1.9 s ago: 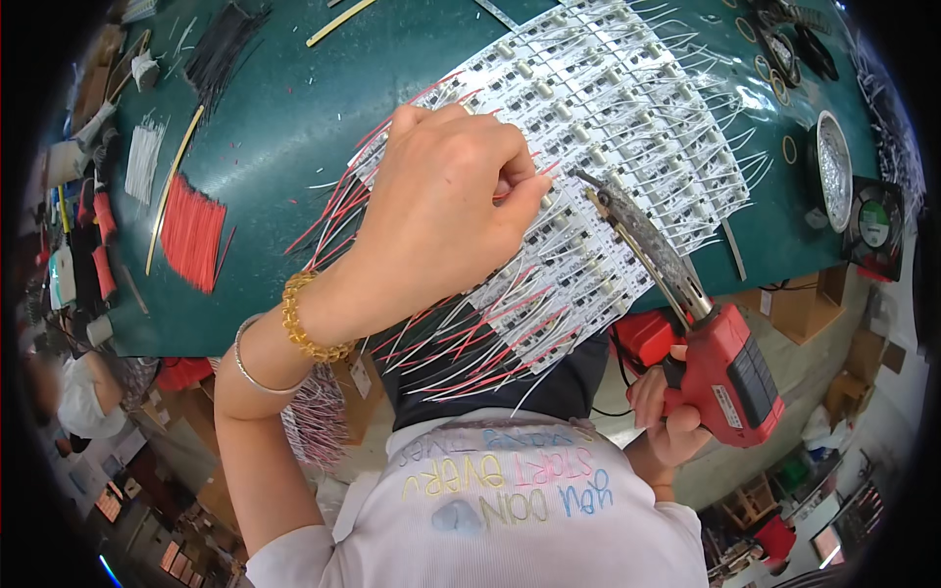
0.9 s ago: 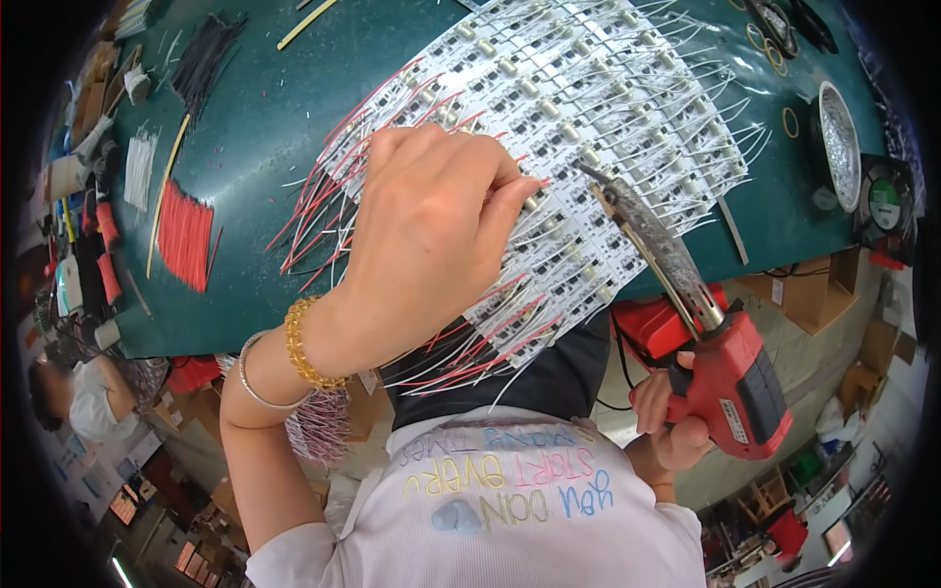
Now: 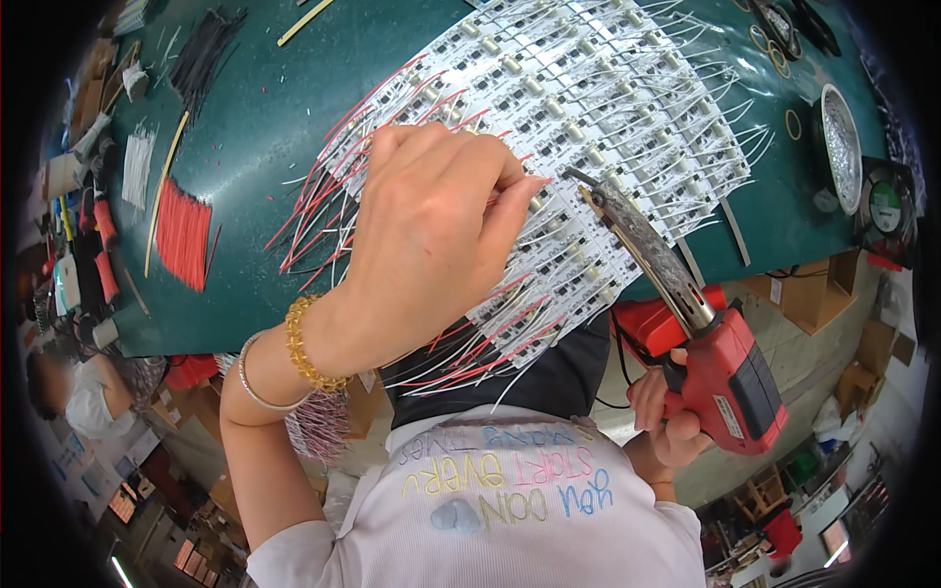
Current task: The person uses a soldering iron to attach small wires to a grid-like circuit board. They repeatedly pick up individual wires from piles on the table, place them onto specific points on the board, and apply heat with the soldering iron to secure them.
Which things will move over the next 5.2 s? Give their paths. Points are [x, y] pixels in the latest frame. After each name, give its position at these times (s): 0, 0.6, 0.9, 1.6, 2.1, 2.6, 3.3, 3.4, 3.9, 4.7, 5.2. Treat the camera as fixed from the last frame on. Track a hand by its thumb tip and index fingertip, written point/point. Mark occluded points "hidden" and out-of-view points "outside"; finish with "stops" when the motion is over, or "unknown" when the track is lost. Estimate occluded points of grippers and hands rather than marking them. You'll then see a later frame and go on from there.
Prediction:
red soldering gun: [715, 341] [714, 357] [701, 357] [738, 328] [733, 306] [737, 280] [739, 265] [742, 262] [720, 297] [744, 376] [731, 387]
small bunch of red wires: [538, 181] [563, 206] [561, 204] hidden hidden hidden hidden hidden hidden hidden hidden
small bunch of red wires: hidden hidden hidden hidden hidden hidden [161, 241] [181, 257] [239, 261] [569, 238] [575, 230]
left hand: [525, 187]/[510, 191] [539, 206]/[531, 208] [536, 208]/[528, 206] [535, 205]/[521, 194] [194, 219]/[188, 221] [180, 208]/[174, 209] [167, 259]/[165, 256] [182, 271]/[185, 263] [248, 281]/[251, 271] [535, 244]/[537, 242] [565, 238]/[554, 243]
right hand: [688, 436]/[674, 337] [692, 445]/[679, 363] [679, 427]/[672, 368] [707, 427]/[696, 330] [703, 394]/[694, 315] [710, 359]/[705, 296] [676, 316]/[712, 275] [679, 319]/[719, 280] [646, 345]/[693, 302] [682, 425]/[708, 365] [694, 469]/[696, 375]

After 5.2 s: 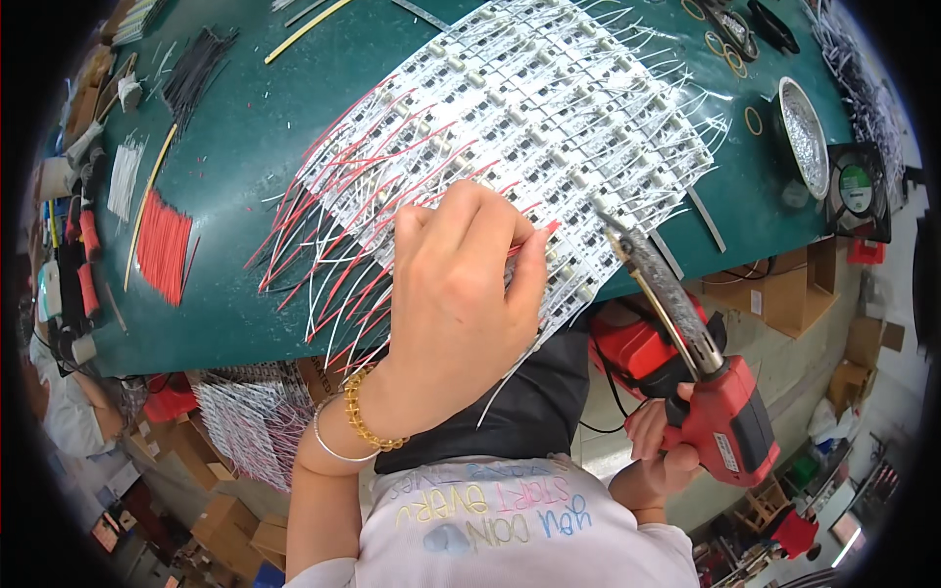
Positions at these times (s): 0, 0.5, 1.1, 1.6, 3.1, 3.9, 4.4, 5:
red soldering gun: [718, 382] [733, 353] [742, 368] [705, 372] [704, 392] [714, 386] [728, 396] [698, 408]
small bunch of red wires: [541, 234] [520, 272] [551, 226] [545, 230] [563, 251] [563, 236] [599, 281] [580, 268]
left hand: [533, 243]/[521, 247] [496, 293]/[483, 277] [532, 238]/[519, 247] [533, 240]/[513, 251] [548, 261]/[538, 264] [535, 244]/[531, 249] [567, 281]/[563, 294] [563, 273]/[555, 288]
right hand: [689, 470]/[679, 377] [685, 440]/[685, 345] [704, 452]/[698, 364] [696, 464]/[669, 380] [692, 479]/[674, 391] [696, 468]/[677, 384] [708, 478]/[688, 394] [670, 476]/[669, 421]

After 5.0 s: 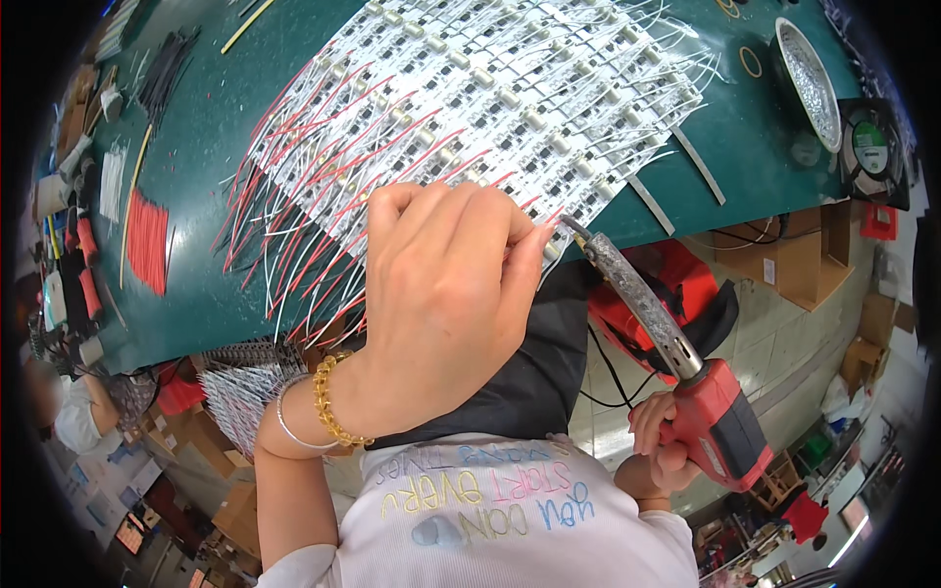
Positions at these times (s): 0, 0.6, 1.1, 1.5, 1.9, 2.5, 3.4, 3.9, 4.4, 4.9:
red soldering gun: [701, 385] [743, 363] [732, 236] [761, 180] [752, 146] [754, 157] [749, 160] [750, 159] [778, 151] [623, 109]
small bunch of black wires: hidden hidden hidden hidden hidden hidden [207, 62] [231, 49] [340, 39] [346, 60]
left hand: [531, 230]/[518, 246] [537, 232]/[520, 243] [129, 230]/[126, 238] [141, 188]/[133, 186] [194, 63]/[186, 62] [179, 46]/[173, 51] [193, 71]/[189, 70] [235, 56]/[228, 78] [336, 50]/[316, 68] [345, 73]/[320, 87]
right hand: [668, 463]/[670, 399] [712, 459]/[697, 351] [699, 329]/[691, 255] [705, 268]/[704, 198] [694, 223]/[698, 172] [684, 227]/[695, 171] [679, 232]/[693, 176] [678, 234]/[690, 176] [672, 288]/[739, 178] [631, 236]/[624, 168]

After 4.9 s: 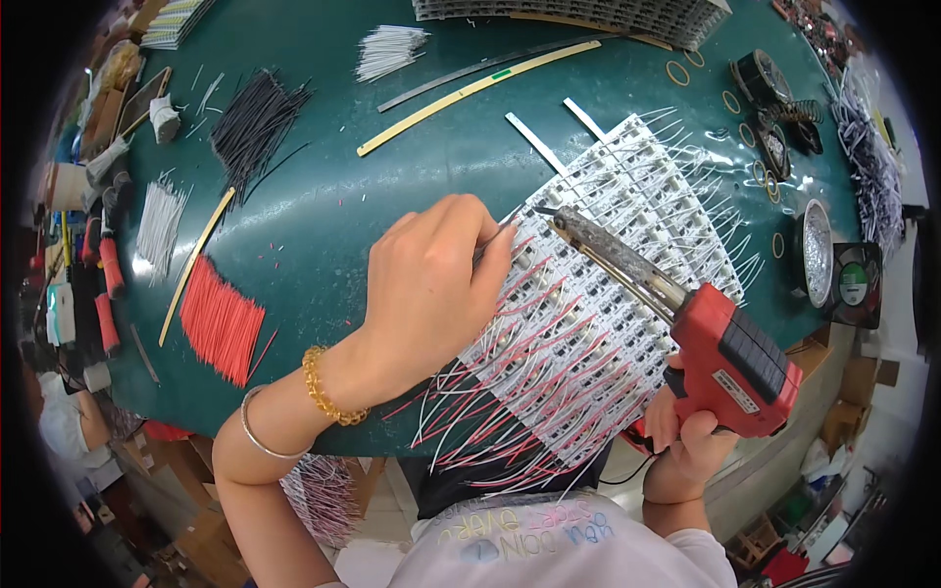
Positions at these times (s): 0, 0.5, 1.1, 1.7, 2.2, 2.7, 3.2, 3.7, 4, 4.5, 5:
red soldering gun: [703, 323] [689, 323] [701, 322] [720, 352] [697, 338] [708, 345] [729, 360] [698, 367] [688, 369] [700, 369] [725, 388]
small bunch of black wires: [504, 222] [503, 223] [501, 224] [521, 232] [518, 246] [518, 244] [503, 244] [535, 262] stops
right hand: [703, 421]/[686, 347] [661, 418]/[679, 363] [696, 420]/[687, 350] [708, 450]/[694, 369] [667, 439]/[679, 376] [700, 440]/[690, 364] [717, 453]/[698, 377] [695, 457]/[670, 383] [650, 458]/[658, 400] [686, 454]/[674, 382] [710, 470]/[687, 395]

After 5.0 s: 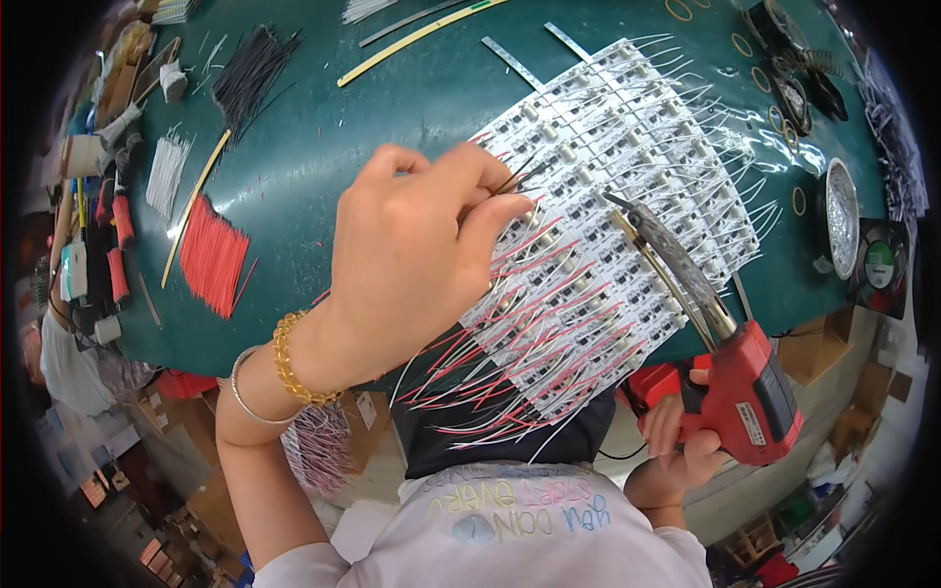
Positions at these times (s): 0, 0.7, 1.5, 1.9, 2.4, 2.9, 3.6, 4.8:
red soldering gun: [737, 351] [699, 351] [733, 359] [725, 373] [697, 371] [717, 368] [703, 375] [732, 403]
small bunch of black wires: [509, 184] [529, 211] [511, 177] [539, 228] [539, 231] [538, 223] [554, 254] [597, 284]
left hand: [504, 208]/[499, 193] [531, 215]/[510, 227] [499, 202]/[492, 188] [542, 239]/[521, 245] [542, 236]/[525, 249] [536, 228]/[523, 236] [560, 260]/[537, 273] [572, 278]/[569, 281]
right hand: [712, 448]/[694, 357] [664, 428]/[662, 367] [703, 451]/[691, 363] [693, 463]/[688, 374] [662, 434]/[669, 382] [694, 459]/[682, 370] [670, 461]/[675, 389] [704, 486]/[690, 396]

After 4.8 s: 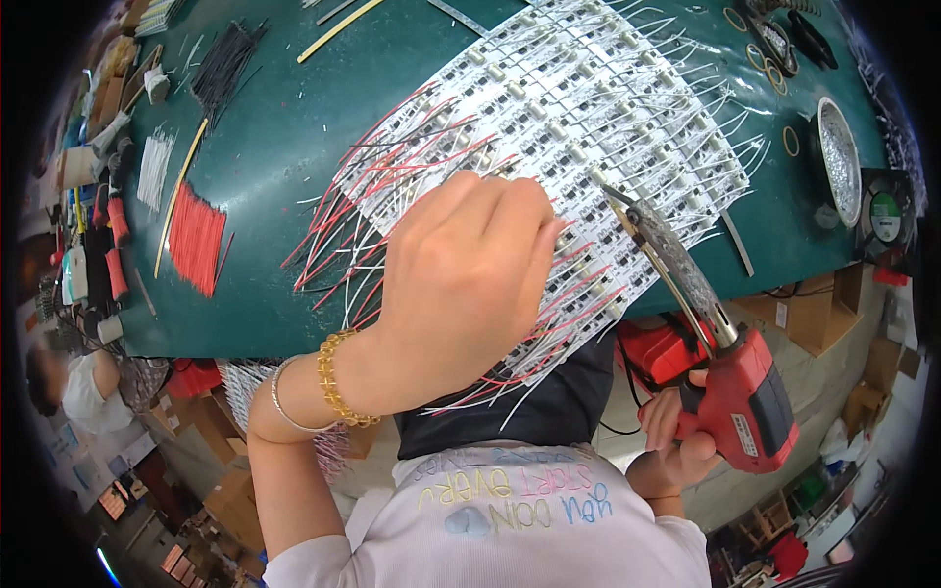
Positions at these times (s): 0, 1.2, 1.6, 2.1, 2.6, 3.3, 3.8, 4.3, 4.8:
red soldering gun: [735, 360] [716, 354] [742, 323] [734, 318] [729, 325] [749, 378] [716, 382] [713, 381] [723, 385]
small bunch of black wires: hidden hidden hidden hidden [234, 31] [551, 230] [560, 233] [554, 231] [549, 239]
left hand: [537, 220]/[532, 222] [540, 213]/[522, 220] [272, 84]/[266, 72] [240, 47]/[231, 49] [233, 43]/[227, 41] [539, 246]/[529, 255] stops
right hand: [707, 456]/[688, 356] [691, 447]/[682, 354] [719, 403]/[708, 334] [706, 402]/[700, 335] [698, 413]/[696, 337] [723, 467]/[704, 369] [689, 463]/[686, 401] [691, 460]/[677, 418] [697, 468]/[689, 376]

